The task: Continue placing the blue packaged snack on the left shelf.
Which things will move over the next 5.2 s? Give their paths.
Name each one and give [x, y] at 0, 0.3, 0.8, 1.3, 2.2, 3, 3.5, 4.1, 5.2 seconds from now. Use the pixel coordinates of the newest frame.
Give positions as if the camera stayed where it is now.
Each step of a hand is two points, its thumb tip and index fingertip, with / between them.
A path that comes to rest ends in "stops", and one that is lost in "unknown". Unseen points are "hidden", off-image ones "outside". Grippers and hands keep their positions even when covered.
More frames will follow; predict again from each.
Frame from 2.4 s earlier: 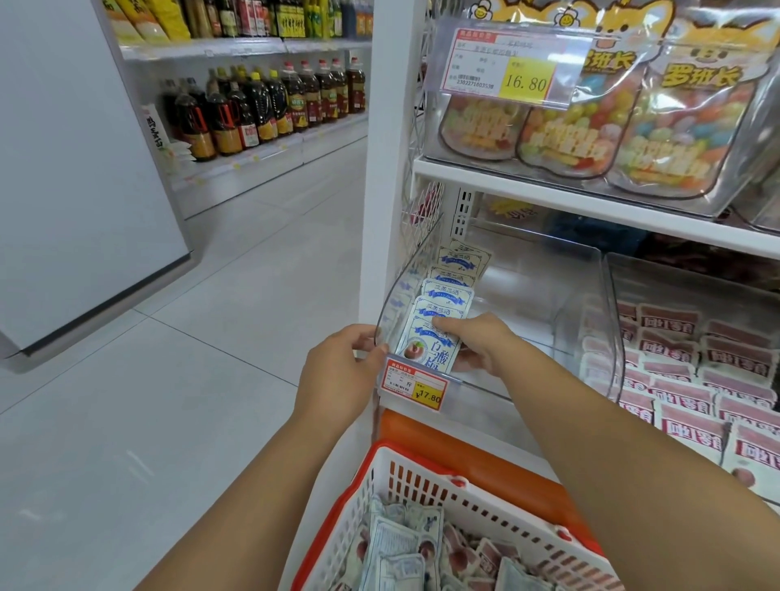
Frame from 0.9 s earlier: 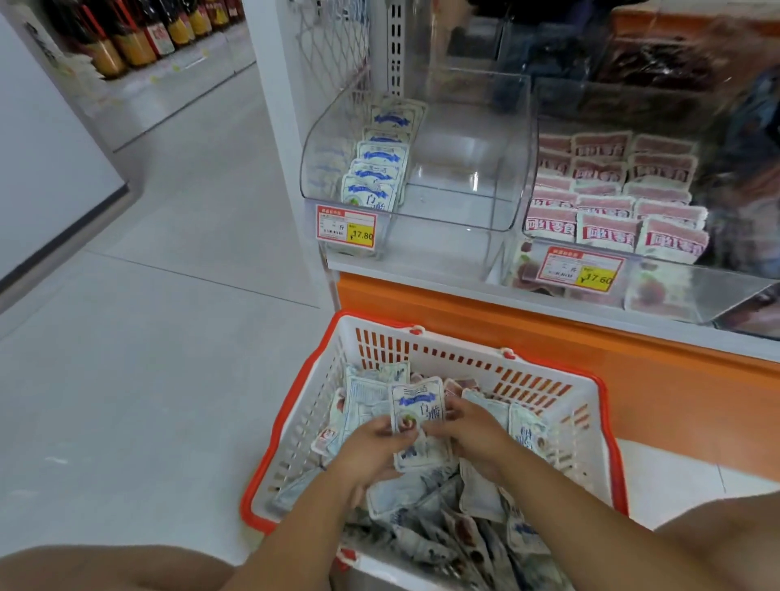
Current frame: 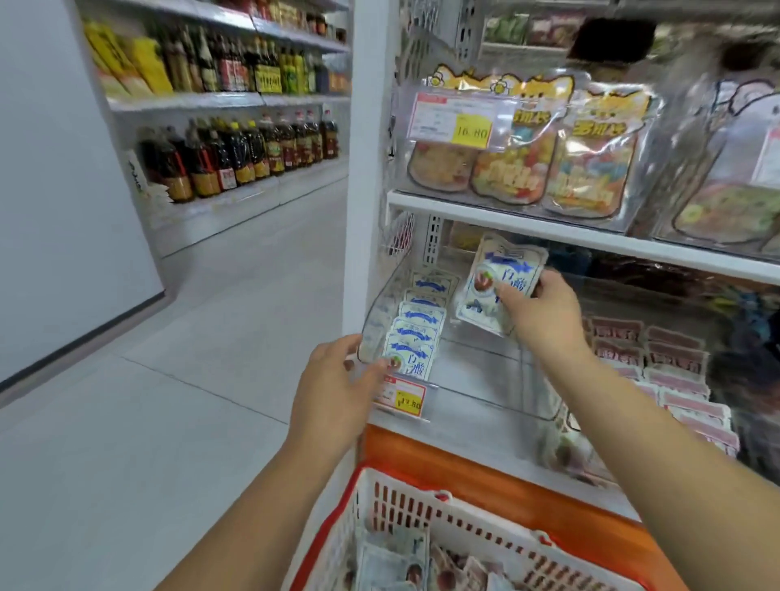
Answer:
white and blue plum snack packet: [500, 285] [475, 309] [468, 309] [466, 309] [472, 303] stops
white and blue plum snack packet: hidden hidden hidden hidden outside [460, 588] [465, 542] [490, 306] [459, 328]
left hand: [381, 353]/[367, 331] [366, 339]/[355, 331] [365, 336]/[360, 339] [368, 338]/[361, 335] outside outside/[435, 571] [445, 570]/[439, 545] [377, 341]/[361, 327] [353, 352]/[344, 348]
right hand: [495, 285]/[506, 283] [473, 307]/[487, 313] [462, 313]/[475, 316] [469, 311]/[476, 315] outside outside [470, 535]/[462, 530] [486, 309]/[499, 314] [484, 291]/[502, 270]

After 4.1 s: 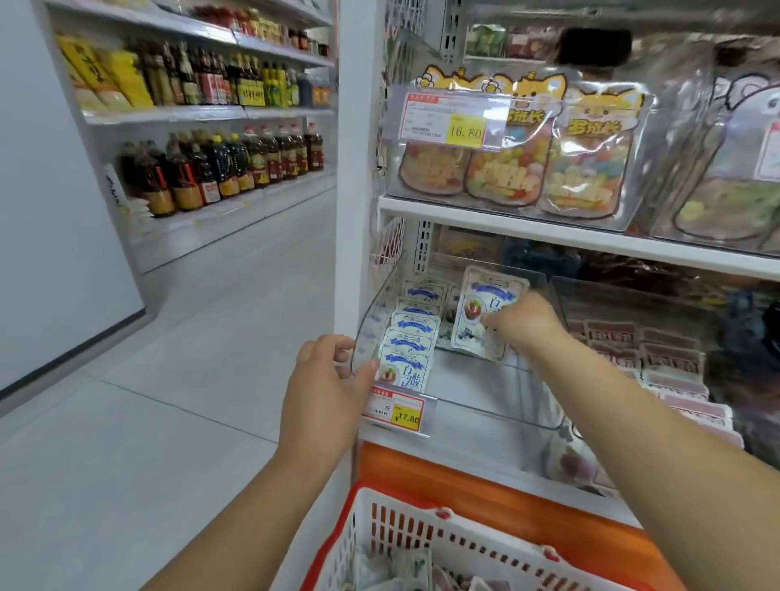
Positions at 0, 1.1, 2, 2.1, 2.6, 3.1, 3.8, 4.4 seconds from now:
white and blue plum snack packet: [487, 313] [462, 332] stops
white and blue plum snack packet: outside outside outside outside outside [459, 580] [449, 573] [471, 565]
left hand: [374, 354]/[356, 339] [348, 366]/[338, 363] outside/[372, 582] outside/[381, 562] outside outside/[435, 578] outside/[442, 577] [460, 556]/[462, 536]
right hand: [483, 317]/[497, 321] [481, 298]/[498, 276] outside outside outside outside/[465, 571] [479, 590]/[471, 556] [474, 568]/[471, 542]

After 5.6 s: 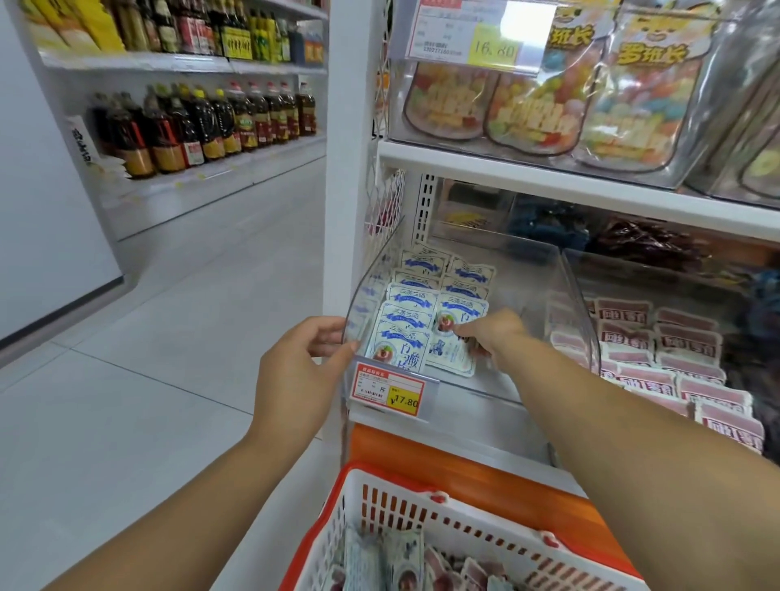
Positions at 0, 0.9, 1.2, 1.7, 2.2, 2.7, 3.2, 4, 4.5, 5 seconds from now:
white and blue plum snack packet: hidden hidden outside outside outside outside outside [519, 299] [515, 302] [509, 303]
left hand: [354, 338]/[348, 320] [342, 334]/[328, 335] [396, 493]/[387, 483] outside outside outside/[466, 590] outside/[486, 581] [447, 361]/[465, 298] [434, 351]/[456, 302] [455, 356]/[474, 303]
right hand: [452, 332]/[469, 338] [473, 300]/[494, 296] [491, 411]/[488, 389] outside outside outside outside/[523, 579] [516, 282]/[534, 267] [521, 289]/[537, 279] [515, 291]/[522, 275]

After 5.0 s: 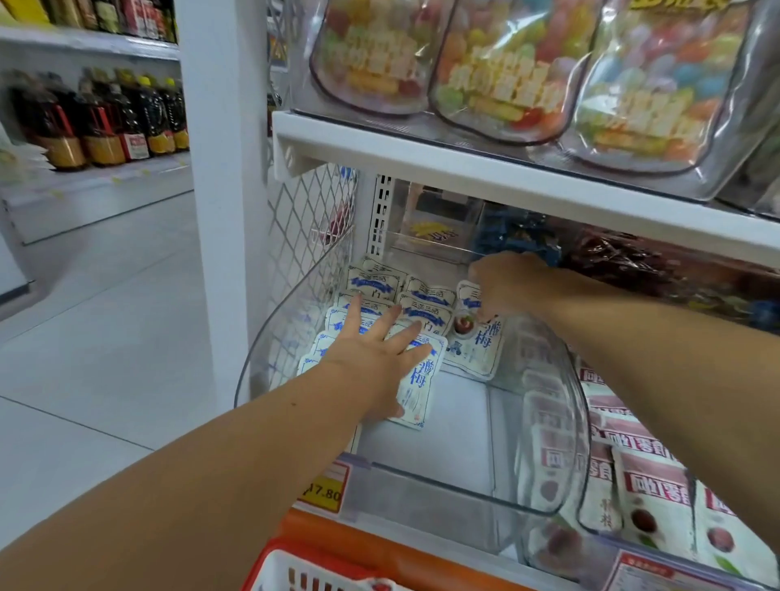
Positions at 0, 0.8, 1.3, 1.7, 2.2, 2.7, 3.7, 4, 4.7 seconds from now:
white and blue plum snack packet: outside outside outside outside outside outside [496, 433] [494, 337] [474, 335]
left hand: [407, 401]/[433, 333] [416, 393]/[423, 314] [437, 473]/[444, 407] outside outside outside [430, 493]/[415, 442] [298, 437]/[287, 384] [274, 466]/[271, 393]
right hand: [481, 318]/[489, 299] [469, 309]/[479, 281] [596, 435]/[548, 419] outside outside outside [547, 435]/[564, 403] [510, 329]/[515, 321] [486, 330]/[487, 295]

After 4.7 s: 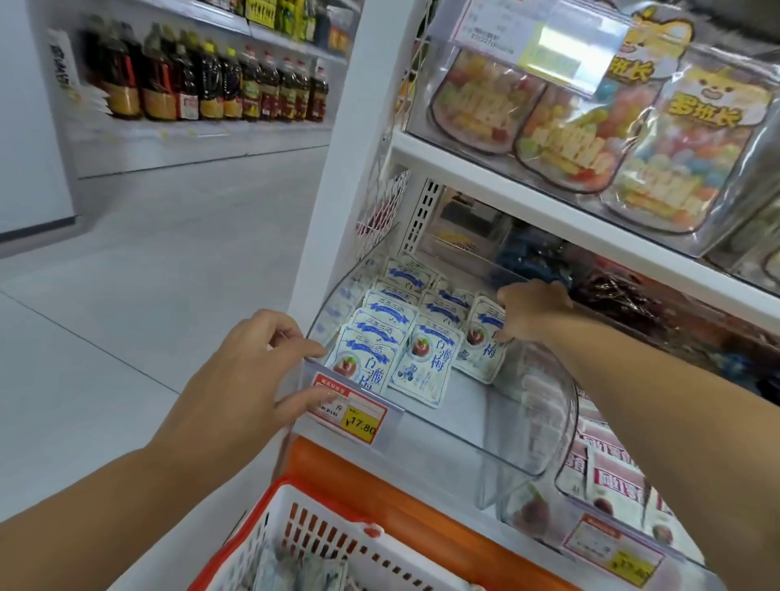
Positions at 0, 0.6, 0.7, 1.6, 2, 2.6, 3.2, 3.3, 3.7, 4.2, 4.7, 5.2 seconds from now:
white and blue plum snack packet: hidden hidden hidden hidden outside outside outside outside outside outside [536, 372] [483, 365]
left hand: [334, 396]/[328, 345] [334, 395]/[331, 341] [331, 395]/[329, 342] [333, 395]/[324, 340] [388, 540]/[403, 496] outside outside outside outside outside [337, 362]/[326, 318] [336, 372]/[317, 329]
right hand: [498, 335]/[504, 306] [509, 320]/[513, 322] [508, 315]/[509, 319] [516, 339]/[502, 305] [552, 508]/[519, 484] outside outside outside outside outside [550, 362]/[564, 349] [498, 341]/[503, 325]

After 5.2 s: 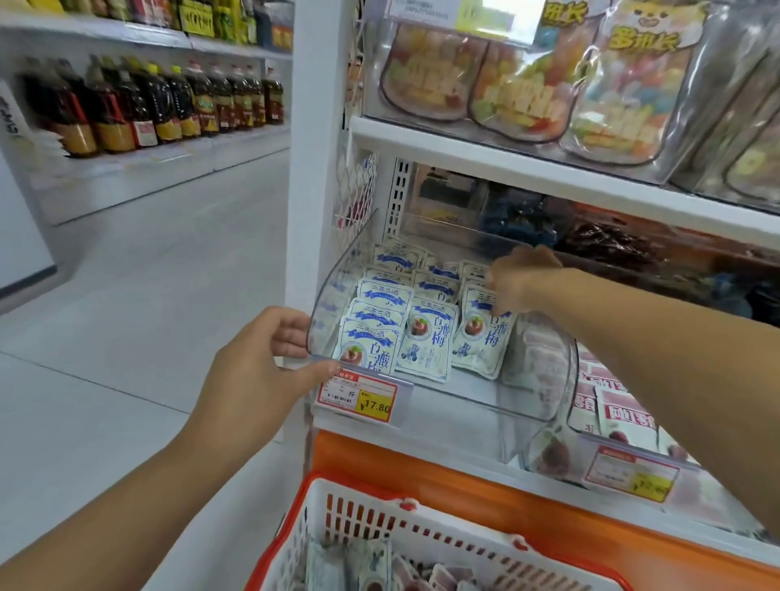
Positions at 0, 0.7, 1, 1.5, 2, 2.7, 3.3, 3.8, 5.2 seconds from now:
white and blue plum snack packet: outside outside outside outside outside [462, 588] [446, 356] [424, 359] [423, 344]
left hand: [342, 362]/[316, 326] [350, 435]/[312, 423] outside/[398, 544] outside outside [433, 581]/[432, 562] [344, 352]/[321, 308] [352, 366]/[335, 317] outside
right hand: [493, 305]/[495, 289] [511, 301]/[491, 279] [519, 510]/[490, 492] outside outside [495, 564]/[483, 553] [456, 334]/[468, 323] [415, 361]/[448, 353] outside

